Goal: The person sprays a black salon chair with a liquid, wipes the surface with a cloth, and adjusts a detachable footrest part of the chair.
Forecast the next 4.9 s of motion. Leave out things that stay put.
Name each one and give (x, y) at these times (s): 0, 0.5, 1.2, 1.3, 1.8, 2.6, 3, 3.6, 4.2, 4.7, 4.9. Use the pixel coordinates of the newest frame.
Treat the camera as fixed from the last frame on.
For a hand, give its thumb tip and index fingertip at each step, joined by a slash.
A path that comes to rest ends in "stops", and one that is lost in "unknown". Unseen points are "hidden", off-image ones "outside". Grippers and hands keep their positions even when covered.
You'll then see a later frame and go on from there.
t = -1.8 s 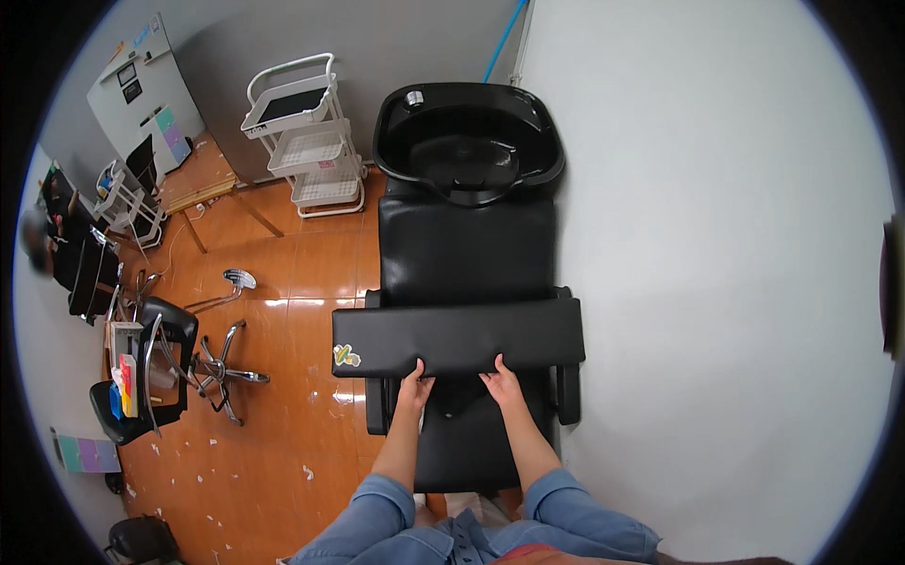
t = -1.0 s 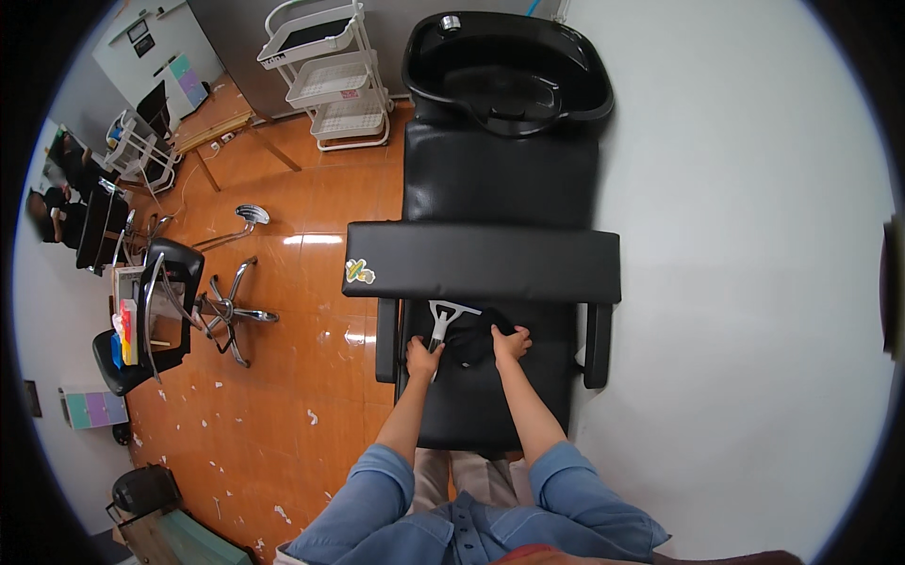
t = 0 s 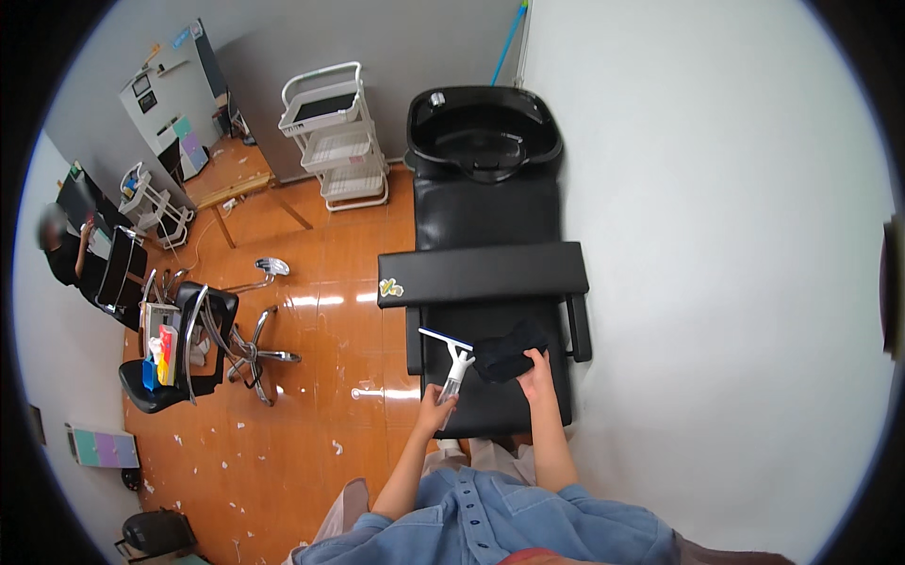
white and blue spray squeegee: (457, 370) (466, 262) (484, 263) (491, 268) (465, 280) (413, 274) (421, 284) (468, 282) (539, 281) (573, 289) (551, 290)
black cloth: (508, 353) (515, 314) (486, 324) (484, 331) (452, 351) (350, 330) (344, 332) (388, 331) (437, 330) (460, 329) (470, 329)
left hand: (457, 394)/(444, 392) (474, 304)/(476, 286) (509, 335)/(489, 297) (508, 344)/(489, 304) (473, 369)/(457, 335) (364, 332)/(362, 327) (357, 336)/(354, 329) unknown
right hand: (523, 352)/(532, 337) (534, 298)/(528, 271) (503, 253)/(489, 251) (495, 248)/(477, 250) (463, 262)/(457, 269) (412, 263)/(416, 289) (421, 275)/(424, 295) (470, 273)/(468, 293) (538, 272)/(535, 291) (566, 278)/(563, 301) (543, 279)/(541, 302)

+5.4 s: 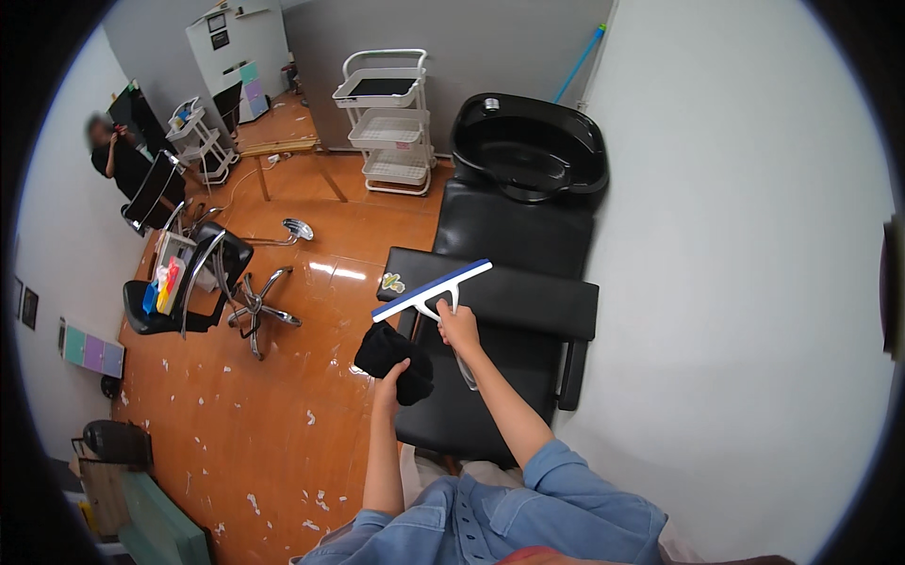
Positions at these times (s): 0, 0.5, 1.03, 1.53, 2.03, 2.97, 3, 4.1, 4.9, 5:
white and blue spray squeegee: (445, 314) (523, 324) (523, 286) (462, 264) (427, 274) (370, 289) (372, 289) (372, 292) (358, 307) (360, 307)
black cloth: (393, 362) (402, 353) (486, 304) (504, 324) (480, 313) (419, 289) (427, 290) (400, 258) (385, 278) (386, 292)
left hand: (407, 362)/(401, 351) (412, 353)/(402, 340) (500, 315)/(493, 277) (495, 318)/(496, 288) (447, 315)/(455, 293) (395, 304)/(385, 302) (395, 304)/(386, 302) (400, 306)/(387, 308) (389, 315)/(386, 314) (386, 319)/(384, 317)
right hand: (439, 300)/(441, 325) (533, 299)/(517, 323) (513, 280)/(520, 269) (507, 273)/(527, 243) (484, 297)/(475, 293) (416, 311)/(419, 275) (423, 312)/(426, 276) (404, 278)/(406, 251) (397, 296)/(391, 269) (394, 312)/(382, 287)

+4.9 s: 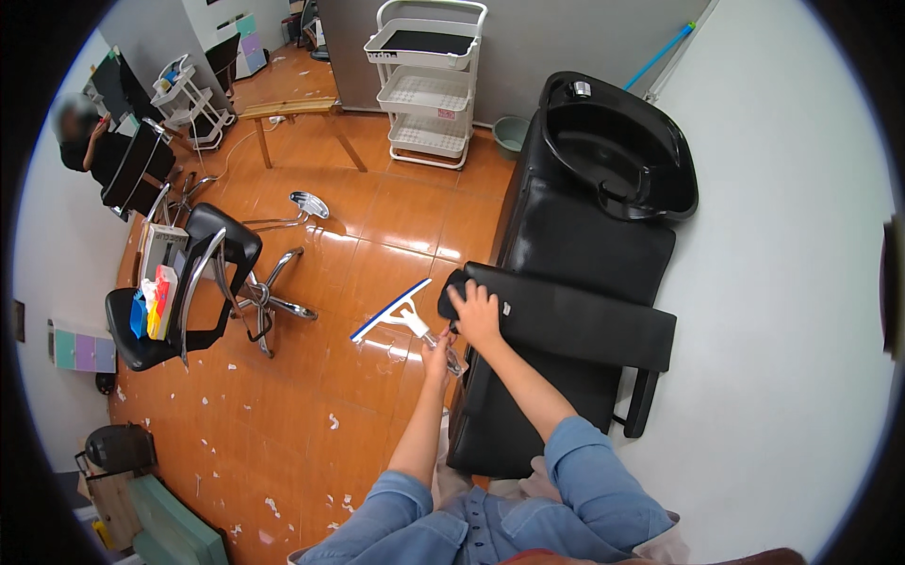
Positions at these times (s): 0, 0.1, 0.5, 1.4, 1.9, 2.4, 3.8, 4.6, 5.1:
white and blue spray squeegee: (414, 323) (416, 323) (428, 315) (491, 287) (486, 284) (485, 289) (491, 284) (561, 299) (562, 298)
black cloth: (455, 295) (458, 315) (529, 302) (616, 345) (538, 308) (605, 307) (581, 305) (604, 311) (658, 326)
left hand: (454, 334)/(448, 332) (450, 339)/(445, 335) (456, 342)/(450, 329) (508, 317)/(502, 307) (503, 316)/(497, 308) (504, 320)/(500, 313) (509, 312)/(497, 310) (568, 333)/(556, 323) (568, 331)/(556, 321)
right hand: (469, 318)/(465, 286) (467, 337)/(456, 310) (513, 324)/(515, 293) (601, 357)/(620, 329) (531, 329)/(543, 296) (594, 310)/(608, 291) (573, 317)/(588, 291) (593, 318)/(610, 297) (652, 329)/(663, 314)

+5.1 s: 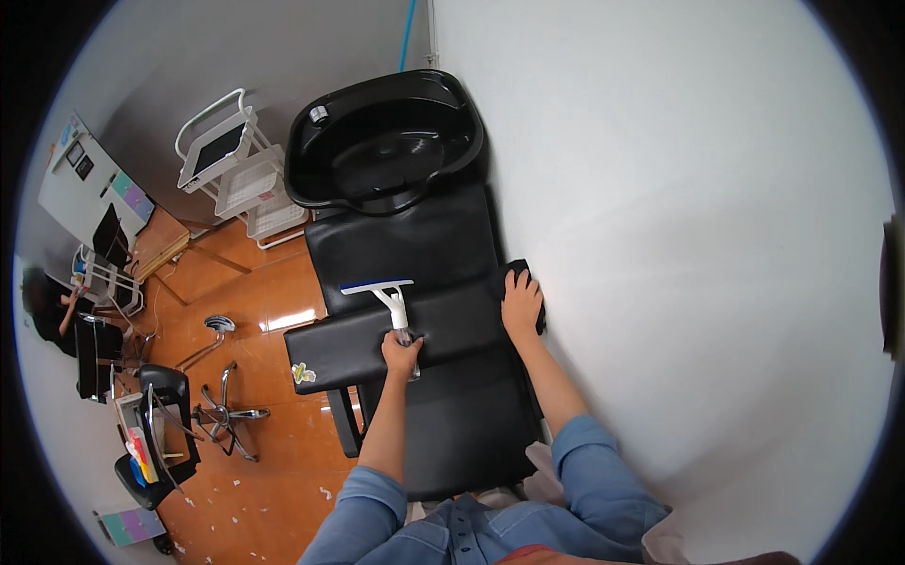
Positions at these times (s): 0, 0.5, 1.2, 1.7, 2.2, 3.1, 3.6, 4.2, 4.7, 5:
white and blue spray squeegee: (397, 314) (394, 312) (397, 309) (378, 323) (294, 371) (298, 377) (300, 381) (294, 385) (289, 389) (280, 384)
black cloth: (515, 285) (513, 283) (458, 345) (522, 325) (411, 354) (358, 342) (367, 343) (336, 347) (308, 360) (327, 374)
left hand: (420, 341)/(404, 338) (418, 340)/(402, 340) (416, 337)/(403, 335) (394, 352)/(384, 348) (319, 386)/(312, 386) (324, 390)/(309, 377) (326, 392)/(311, 377) (320, 393)/(310, 380) (311, 390)/(310, 380) (301, 389)/(302, 384)
right hand: (511, 292)/(512, 270) (501, 291)/(508, 264) (450, 363)/(453, 330) (517, 343)/(521, 311) (412, 376)/(405, 345) (357, 355)/(354, 325) (367, 361)/(350, 334) (341, 362)/(322, 341) (312, 369)/(296, 358) (325, 396)/(312, 387)

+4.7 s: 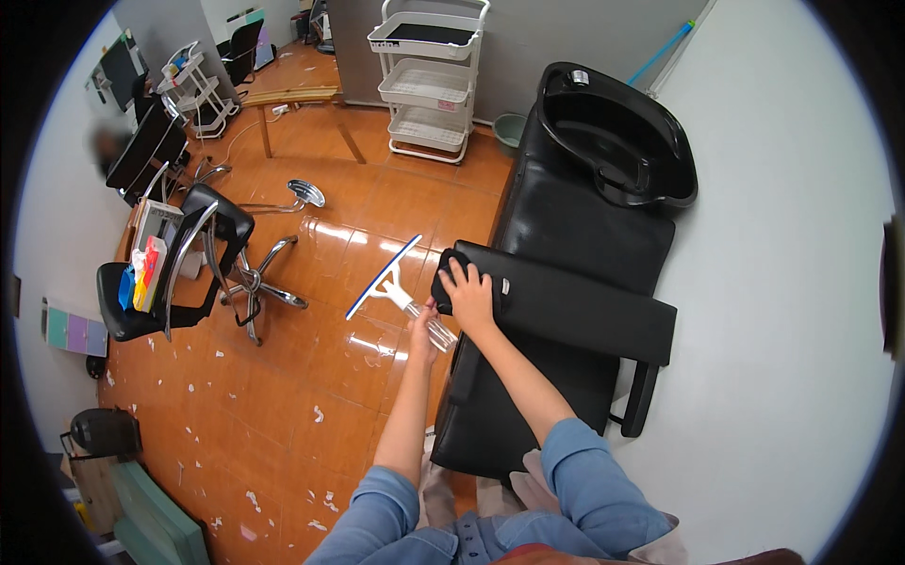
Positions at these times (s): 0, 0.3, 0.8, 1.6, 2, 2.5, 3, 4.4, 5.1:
white and blue spray squeegee: (399, 297) (396, 287) (442, 275) (521, 303) (498, 319) (426, 367) (506, 403) (533, 390) (567, 404)
black cloth: (454, 280) (468, 304) (528, 330) (649, 349) (630, 369) (507, 355) (515, 437) (495, 374) (498, 378)
left hand: (428, 311)/(428, 300) (420, 304)/(421, 300) (465, 313)/(465, 291) (535, 335)/(530, 332) (514, 354)/(509, 344) (453, 397)/(451, 381) (503, 449)/(520, 414) (502, 371)/(486, 356) (506, 372)/(492, 357)
right hand: (451, 291)/(441, 270) (450, 325)/(440, 308) (505, 347)/(499, 336) (635, 350)/(653, 329) (618, 366)/(642, 348) (496, 370)/(513, 340) (527, 414)/(530, 390) (544, 379)/(527, 390) (581, 393)/(563, 404)

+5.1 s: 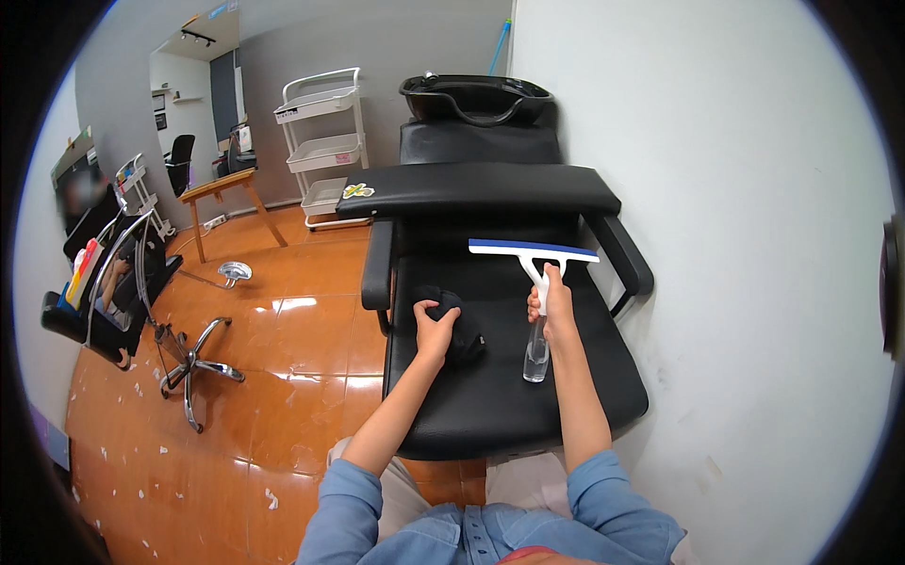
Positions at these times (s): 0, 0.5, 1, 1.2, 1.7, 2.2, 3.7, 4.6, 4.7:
white and blue spray squeegee: (543, 290) (597, 290) (613, 293) (560, 276) (459, 236) (458, 244) (462, 248) (421, 250) (419, 250)
black cloth: (452, 328) (494, 310) (496, 310) (497, 324) (493, 311) (546, 265) (485, 277) (527, 279) (514, 278)
left hand: (456, 310)/(434, 303) (497, 292)/(477, 286) (507, 305)/(492, 284) (506, 290)/(496, 273) (462, 259)/(470, 269) (459, 265)/(466, 274) (460, 271)/(454, 277) (429, 272)/(420, 286) (428, 273)/(419, 287)
right hand: (548, 262)/(538, 294) (606, 263)/(592, 292) (621, 266)/(605, 296) (572, 244)/(551, 277) (475, 277)/(493, 264) (539, 273)/(550, 252) (457, 272)/(467, 264) (512, 287)/(516, 267) (499, 288)/(501, 269)

